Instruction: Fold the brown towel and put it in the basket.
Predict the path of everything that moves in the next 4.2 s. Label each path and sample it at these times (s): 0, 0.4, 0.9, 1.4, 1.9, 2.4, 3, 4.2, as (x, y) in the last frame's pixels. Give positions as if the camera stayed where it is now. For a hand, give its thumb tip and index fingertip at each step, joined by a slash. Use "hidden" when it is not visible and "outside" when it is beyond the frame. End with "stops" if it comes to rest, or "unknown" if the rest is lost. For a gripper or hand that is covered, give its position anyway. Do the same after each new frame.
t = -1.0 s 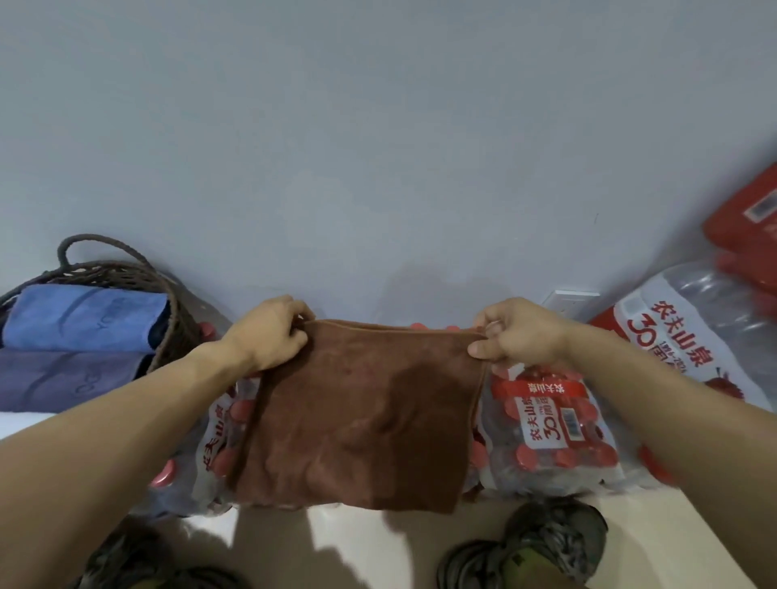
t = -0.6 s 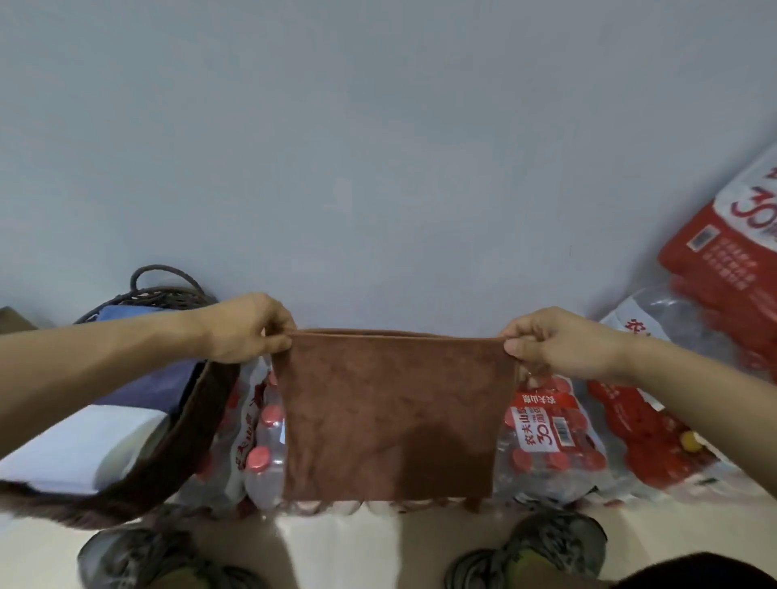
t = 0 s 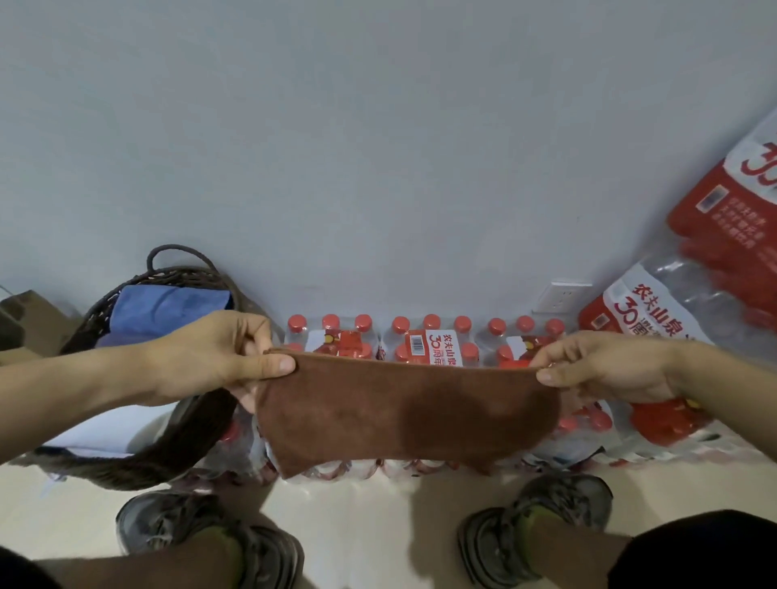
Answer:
brown towel: (403, 410) (387, 392) (383, 384) (384, 384) (383, 385) (383, 387) (384, 376) (381, 344)
left hand: (289, 369)/(265, 365) (295, 310)/(296, 332) (312, 298)/(291, 303) (297, 385)/(276, 391) (296, 453)/(285, 454) (297, 440)/(305, 438) (301, 431)/(301, 409) (308, 311)/(303, 324)
right hand: (537, 382)/(527, 390) (472, 329)/(466, 335) (458, 309)/(467, 312) (462, 381)/(472, 384) (459, 450)/(452, 455) (458, 444)/(465, 452) (482, 395)/(476, 398) (452, 308)/(455, 316)

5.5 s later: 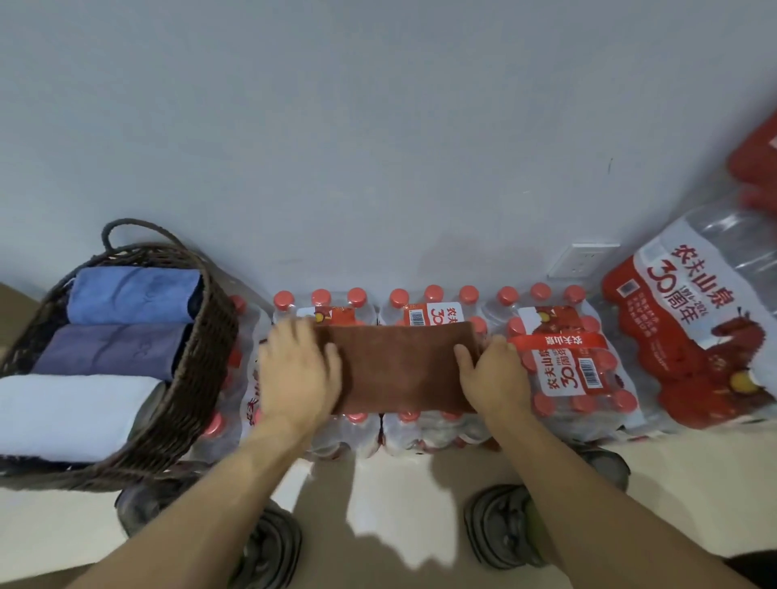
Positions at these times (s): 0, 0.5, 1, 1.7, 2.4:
brown towel: (391, 368) (376, 370) (363, 366) (328, 368) (246, 359)
left hand: (327, 347)/(307, 330) (404, 381)/(387, 340) (395, 346)/(391, 335) (302, 365)/(291, 324) (260, 347)/(250, 335)
right hand: (460, 343)/(483, 346) (451, 341)/(472, 328) (421, 335)/(429, 324) (341, 361)/(359, 351) (246, 335)/(242, 335)

